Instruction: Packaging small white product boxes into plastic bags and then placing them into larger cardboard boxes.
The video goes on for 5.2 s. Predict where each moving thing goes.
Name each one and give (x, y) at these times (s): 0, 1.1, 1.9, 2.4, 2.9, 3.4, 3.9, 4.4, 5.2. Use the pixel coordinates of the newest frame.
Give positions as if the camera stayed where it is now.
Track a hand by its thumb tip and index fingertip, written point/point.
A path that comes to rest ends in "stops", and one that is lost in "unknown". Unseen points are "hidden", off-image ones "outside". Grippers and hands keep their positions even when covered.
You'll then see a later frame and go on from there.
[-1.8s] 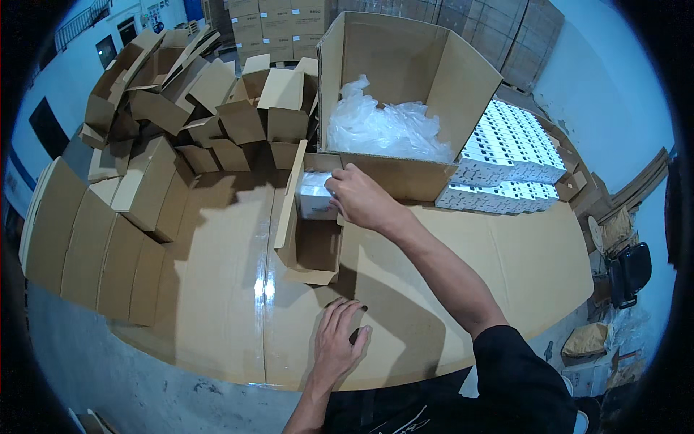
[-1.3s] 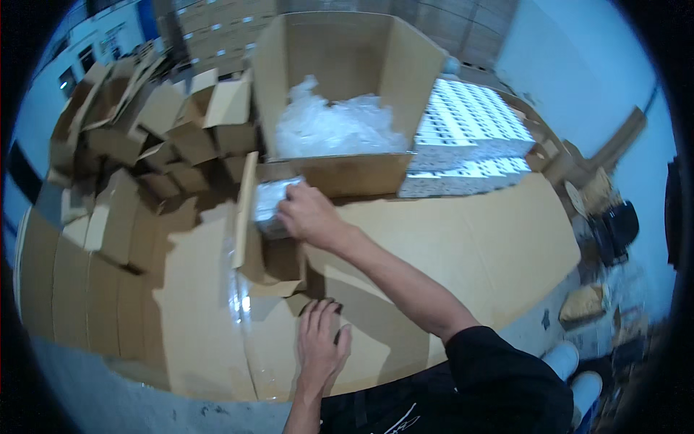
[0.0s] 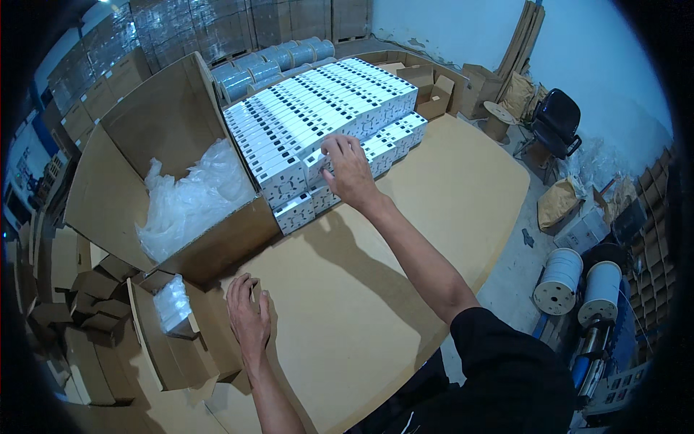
small white product box: (318, 164) (236, 292) (252, 282) stops
clear plastic bag: hidden (152, 176) (152, 176) (152, 176) (156, 170) (155, 161) (149, 154) (147, 160) (276, 316)
left hand: (263, 295)/(254, 282) (227, 290)/(234, 283) (252, 298)/(234, 281) (227, 294)/(212, 286) (155, 169)/(149, 163) (155, 164)/(150, 161) (146, 156)/(142, 147) (143, 166)/(141, 154) (269, 313)/(261, 299)
right hand: (328, 169)/(322, 147) (267, 291)/(249, 280) (281, 280)/(275, 259) (295, 274)/(280, 255) (299, 273)/(287, 259) (298, 272)/(287, 261) (293, 274)/(284, 263) (296, 271)/(288, 260) (283, 311)/(282, 302)

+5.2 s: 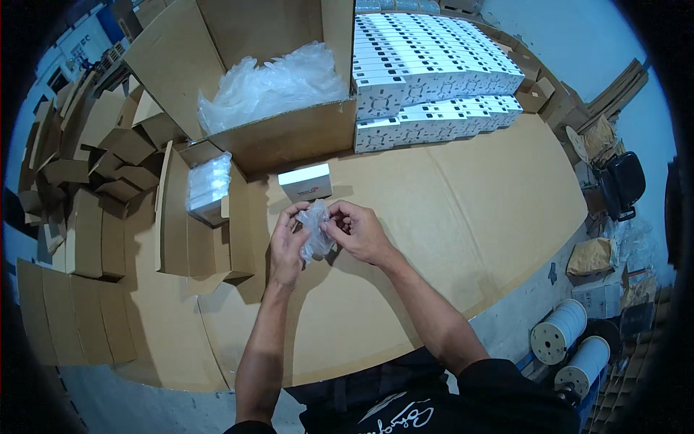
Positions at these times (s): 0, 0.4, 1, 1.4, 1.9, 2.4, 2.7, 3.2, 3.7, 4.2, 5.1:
clear plastic bag: (314, 230) (319, 223) (310, 242) (317, 235) (313, 230) (303, 226) (298, 220) (305, 225) (308, 229) (316, 233) (307, 238)
left hand: (309, 223)/(307, 207) (295, 222)/(299, 215) (295, 222)/(297, 214) (292, 218)/(294, 221) (283, 218)/(285, 222) (270, 218)/(270, 221) (266, 219)/(265, 221) (268, 218)/(271, 221) (267, 219)/(273, 223) (280, 231)/(284, 236) (269, 223)/(275, 232)
right hand: (324, 228)/(326, 218) (344, 210)/(345, 207) (321, 259)/(310, 232) (326, 243)/(322, 229) (346, 221)/(345, 210) (345, 217)/(353, 205) (317, 244)/(326, 219) (323, 257)/(331, 236) (329, 252)/(332, 229) (332, 210)/(322, 214) (352, 190)/(349, 191)

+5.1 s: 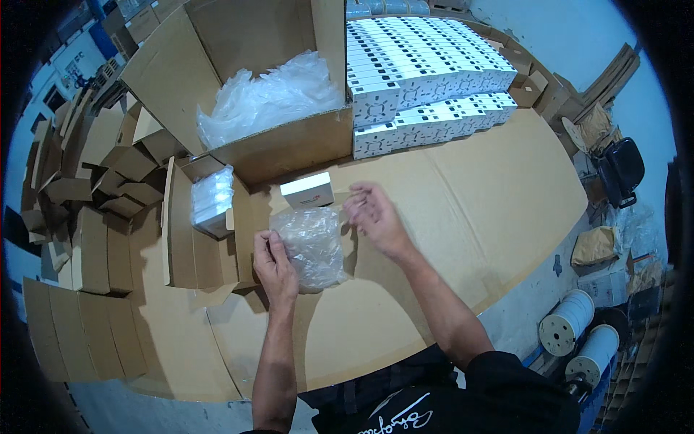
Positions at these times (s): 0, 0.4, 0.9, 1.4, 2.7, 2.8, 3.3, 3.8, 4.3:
small white product box: (307, 191) (307, 191) (307, 191) (307, 191) (307, 191) (307, 191) (307, 191) (310, 189) (319, 173)
clear plastic bag: (311, 247) (317, 252) (321, 240) (311, 244) (325, 243) (325, 243) (326, 237) (316, 226) (319, 230)
left hand: (273, 235)/(280, 243) (279, 224)/(287, 234) (303, 231)/(304, 235) (276, 233)/(286, 230) (330, 246)/(313, 230) (331, 247)/(313, 228) (337, 255)/(315, 226) (326, 253)/(308, 230) (325, 258)/(309, 231)
right hand: (353, 198)/(350, 199) (334, 219)/(335, 227) (344, 208)/(338, 215) (331, 225)/(334, 234) (332, 234)/(329, 225) (332, 235)/(326, 224) (312, 223)/(312, 219) (338, 182)/(329, 162) (338, 179)/(342, 160)

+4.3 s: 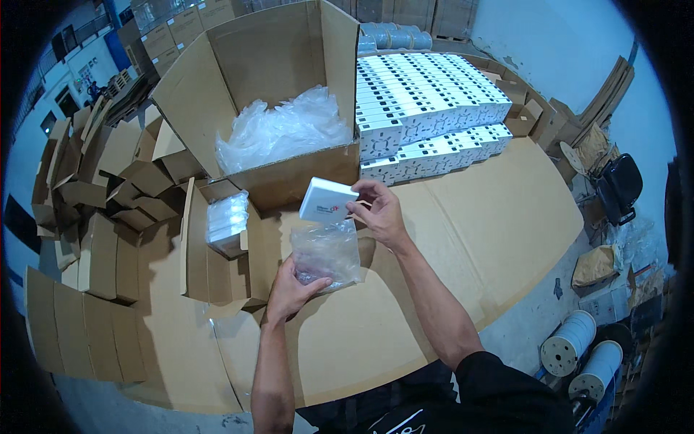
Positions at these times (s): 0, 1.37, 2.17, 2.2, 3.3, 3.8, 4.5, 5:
small white product box: (327, 202) (326, 235) (321, 233) (321, 235) (322, 243) stops
clear plastic bag: (326, 255) (328, 261) (323, 243) stops
left hand: (330, 281)/(317, 255) (331, 279)/(318, 252) (311, 232)/(310, 225) (311, 232)/(309, 225) (311, 239)/(306, 228) (304, 237)/(294, 244) (306, 235)/(295, 238) (321, 249)/(313, 235)
right hand: (345, 208)/(349, 191) (342, 221)/(347, 212) (333, 218)/(330, 218) (333, 218)/(330, 217) (330, 238)/(325, 227) (332, 232)/(334, 222) (337, 245)/(326, 230) (337, 245)/(328, 230)

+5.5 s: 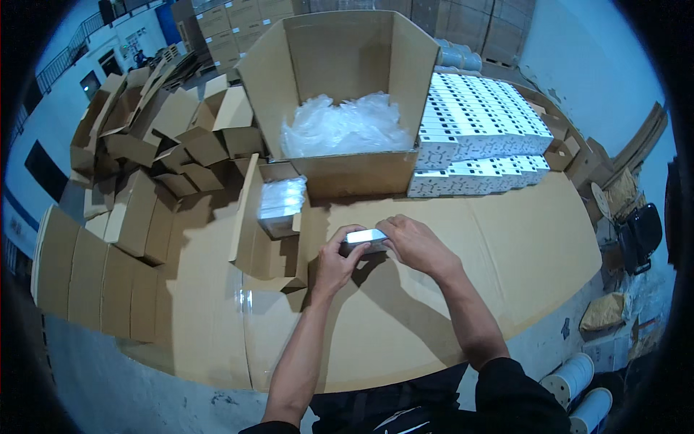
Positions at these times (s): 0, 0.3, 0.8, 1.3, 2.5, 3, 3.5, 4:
small white product box: (365, 241) (329, 202) (268, 218) (277, 222) (275, 228) (285, 226) stops
clear plastic bag: (365, 241) (329, 200) (268, 218) (276, 222) (275, 228) (285, 226) stops
small white product box: (437, 153) (437, 153) (437, 153) (437, 153) (437, 153) (437, 153) (435, 153) (447, 166)
left hand: (368, 245)/(359, 230) (352, 298)/(334, 272) (340, 329)/(332, 313) (339, 327)/(332, 313) (343, 322)/(339, 306) (359, 248)/(356, 232) (358, 240)/(356, 226) (358, 237)/(356, 222)
right hand: (387, 242)/(380, 228) (360, 212)/(356, 198) (298, 223)/(294, 206) (307, 223)/(301, 208) (286, 235)/(291, 217) (411, 217)/(408, 207) (441, 163)/(448, 142) (456, 179)/(457, 159)

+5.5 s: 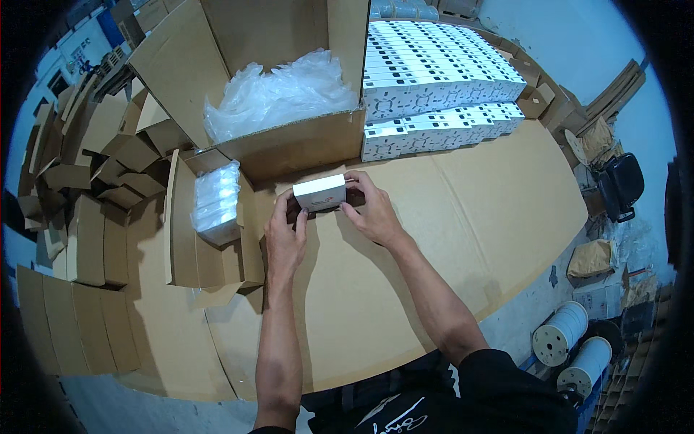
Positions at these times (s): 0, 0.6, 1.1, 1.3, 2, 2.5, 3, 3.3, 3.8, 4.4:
clear plastic bag: hidden hidden (276, 75) (272, 60) (323, 171) (329, 241) (321, 240) (317, 241) (332, 246) (325, 244)
left hand: (304, 211)/(294, 190) (272, 91)/(269, 87) (270, 79)/(272, 72) (256, 49)/(257, 48) (300, 184)/(287, 172) (322, 244)/(313, 228) (293, 233)/(299, 230) (283, 230)/(286, 225) (296, 230)/(294, 230) (279, 228)/(290, 235)
right hand: (347, 205)/(348, 179) (366, 203)/(362, 184) (361, 205)/(357, 189) (363, 203)/(359, 188) (363, 205)/(361, 201) (342, 231)/(344, 230) (343, 223)/(346, 214) (331, 251)/(328, 221) (344, 228)/(341, 220) (343, 234)/(351, 226)

